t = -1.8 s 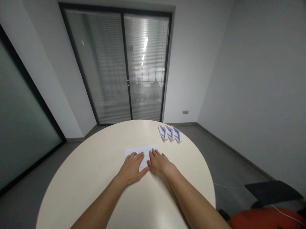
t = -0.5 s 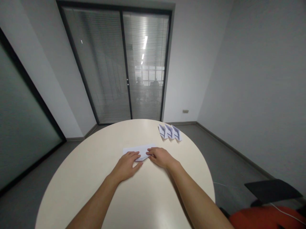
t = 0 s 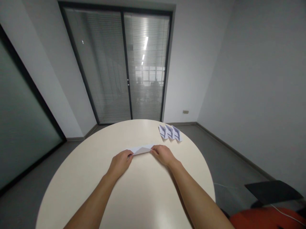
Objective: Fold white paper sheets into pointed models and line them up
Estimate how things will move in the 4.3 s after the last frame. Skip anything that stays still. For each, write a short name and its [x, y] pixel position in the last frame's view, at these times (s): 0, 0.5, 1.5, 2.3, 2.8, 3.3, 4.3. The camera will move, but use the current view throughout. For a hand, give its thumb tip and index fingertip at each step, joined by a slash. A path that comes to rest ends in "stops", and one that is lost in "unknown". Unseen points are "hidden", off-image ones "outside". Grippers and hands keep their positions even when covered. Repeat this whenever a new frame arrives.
left hand: [131, 156]/[134, 155] [130, 151]/[130, 148] [129, 156]/[129, 153] [128, 156]/[130, 157] [136, 160]/[131, 160] [135, 158]/[132, 157] [141, 162]/[136, 158]

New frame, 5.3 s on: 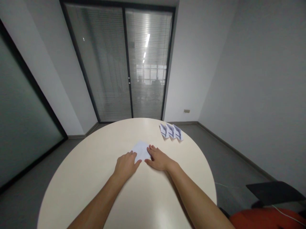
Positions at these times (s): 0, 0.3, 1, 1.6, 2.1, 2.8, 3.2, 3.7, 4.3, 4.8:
white folded paper sheet: [142, 152] [141, 152] [142, 150] [141, 149] [142, 150] [144, 149] [142, 150] [142, 150] [141, 150] [140, 158]
left hand: [139, 160]/[136, 157] [138, 159]/[136, 157] [136, 159]/[135, 157] [129, 153]/[129, 153] [129, 154]/[130, 153] [130, 154]/[131, 148] [127, 154]/[130, 150] [139, 157]/[140, 152] [138, 156]/[136, 151] [136, 157]/[136, 151]
right hand: [146, 161]/[147, 148] [150, 158]/[145, 150] [152, 154]/[149, 152] [154, 148]/[152, 142] [155, 149]/[155, 142] [138, 164]/[136, 152] [144, 159]/[143, 150] [143, 159]/[144, 149] [147, 158]/[147, 156] [147, 157]/[144, 154]

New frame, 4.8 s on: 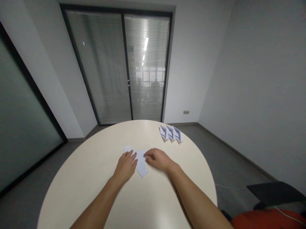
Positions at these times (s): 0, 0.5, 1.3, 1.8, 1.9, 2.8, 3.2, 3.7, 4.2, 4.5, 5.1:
white folded paper sheet: [140, 160] [139, 160] [140, 158] [142, 156] [142, 155] [143, 154] [144, 156] [143, 155] [142, 152] [142, 150] [141, 149]
left hand: [136, 159]/[136, 153] [138, 160]/[138, 160] [143, 165]/[139, 163] [140, 164]/[141, 162] [140, 164]/[142, 161] [138, 163]/[142, 155] [139, 160]/[144, 158] [137, 158]/[138, 158] [133, 153]/[133, 154] [130, 154]/[130, 155] [128, 155]/[128, 154]
right hand: [147, 159]/[144, 156] [148, 159]/[145, 153] [149, 159]/[146, 156] [148, 163]/[144, 156] [147, 162]/[144, 156] [145, 164]/[143, 158] [150, 156]/[147, 155] [151, 152]/[151, 154] [151, 153]/[150, 149] [153, 151]/[153, 149] [155, 151]/[155, 150]

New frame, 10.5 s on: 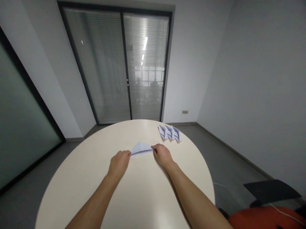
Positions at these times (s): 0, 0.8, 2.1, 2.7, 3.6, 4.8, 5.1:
white folded paper sheet: [141, 149] [143, 151] [141, 151] [142, 152] [143, 157] stops
left hand: [130, 154]/[130, 156] [132, 156]/[133, 156] [132, 152]/[132, 150] [138, 160]/[139, 154] [140, 163]/[141, 159] [139, 159]/[142, 155] [137, 158]/[140, 155]
right hand: [156, 150]/[151, 147] [154, 144]/[150, 141] [143, 158]/[141, 158] [143, 161]/[143, 162] [146, 154]/[144, 149] [144, 168]/[143, 155] [144, 163]/[143, 155]

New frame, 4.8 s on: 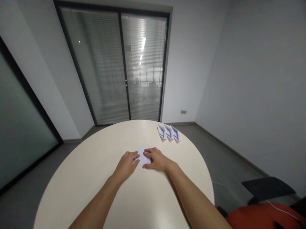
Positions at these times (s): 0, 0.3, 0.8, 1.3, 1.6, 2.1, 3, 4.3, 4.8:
left hand: [138, 159]/[141, 156] [136, 158]/[140, 156] [132, 155]/[133, 154] [131, 153]/[129, 151] [132, 152]/[127, 148] [131, 154]/[128, 145] [141, 166]/[142, 162] [136, 157]/[139, 157] [135, 157]/[137, 157]
right hand: [143, 168]/[142, 155] [143, 163]/[142, 155] [143, 163]/[142, 155] [144, 163]/[142, 156] [143, 166]/[141, 158] [142, 165]/[140, 155] [147, 159]/[145, 155] [148, 157]/[148, 158] [149, 155]/[147, 157]

